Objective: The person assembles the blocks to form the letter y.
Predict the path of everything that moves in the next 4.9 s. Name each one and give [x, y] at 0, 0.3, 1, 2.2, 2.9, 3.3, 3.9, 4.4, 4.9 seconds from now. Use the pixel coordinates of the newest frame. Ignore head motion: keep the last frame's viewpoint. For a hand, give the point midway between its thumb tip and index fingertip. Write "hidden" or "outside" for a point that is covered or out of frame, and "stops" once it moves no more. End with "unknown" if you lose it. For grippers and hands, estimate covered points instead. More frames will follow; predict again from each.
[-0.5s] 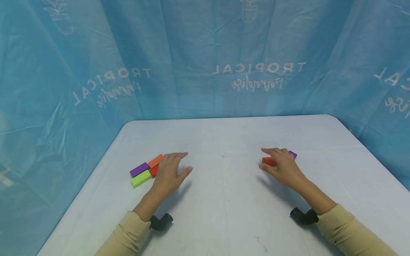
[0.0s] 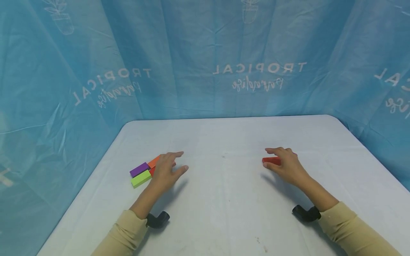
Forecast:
small pink block: hidden [171, 163] [171, 163] [171, 163] [173, 165] [175, 166] [180, 165] [184, 164] [195, 167]
bright orange block: [271, 161] [271, 161] [271, 161] [272, 162] [270, 162] [269, 163] [268, 162] [266, 162] [261, 163]
left hand: [181, 160] [179, 160] [173, 159] [167, 161] [169, 163] [170, 164] [175, 164] [180, 164] [189, 165]
right hand: [260, 157] [262, 158] [267, 158] [270, 159] [269, 161] [267, 162] [265, 163] [265, 162] [258, 162]

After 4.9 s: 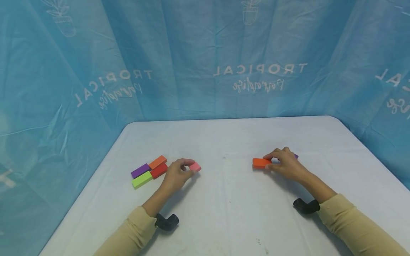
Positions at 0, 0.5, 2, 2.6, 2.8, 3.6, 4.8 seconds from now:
small pink block: [195, 168] [205, 170] [227, 168] stops
bright orange block: [261, 164] [255, 164] [244, 161] [242, 162] [243, 166] stops
left hand: [190, 166] [201, 169] [222, 167] stops
right hand: [259, 163] [254, 163] [241, 161] [240, 161] [241, 161] stops

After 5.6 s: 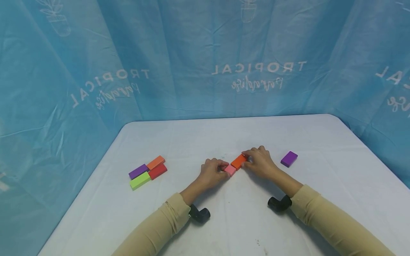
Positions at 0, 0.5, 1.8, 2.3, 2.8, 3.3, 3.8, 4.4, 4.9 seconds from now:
left hand: [224, 170] [225, 170] [227, 162] [232, 162] stops
right hand: [238, 159] [237, 158] [244, 157] [255, 156] [263, 154] [271, 153] [280, 154] stops

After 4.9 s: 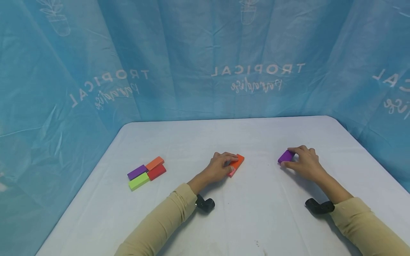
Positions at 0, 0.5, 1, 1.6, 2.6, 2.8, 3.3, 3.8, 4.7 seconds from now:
purple block: [286, 157] [274, 152] [263, 148] [255, 148] [250, 150] [250, 150] [250, 150] [247, 151] [245, 151]
right hand: [281, 156] [270, 151] [259, 147] [248, 147] [244, 148] [247, 148] [248, 148] [245, 148] [243, 149]

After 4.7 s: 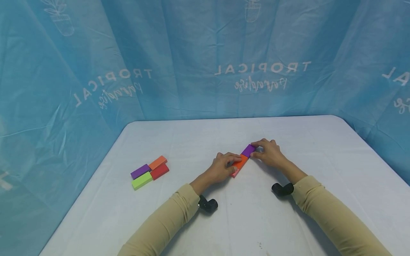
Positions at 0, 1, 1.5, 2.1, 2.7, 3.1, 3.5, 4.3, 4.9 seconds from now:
left hand: [235, 164] [234, 163] [219, 162] [207, 161] [188, 163] [168, 166] [147, 173] [134, 180] [134, 181]
right hand: [246, 149] [245, 151] [240, 155] [237, 158] stops

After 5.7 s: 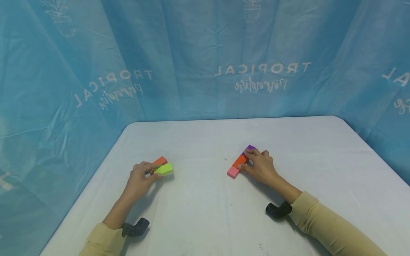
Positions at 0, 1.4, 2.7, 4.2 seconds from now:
lime green block: [163, 170] [208, 162] [219, 165] [222, 164]
left hand: [156, 170] [201, 160] [211, 160] [215, 160]

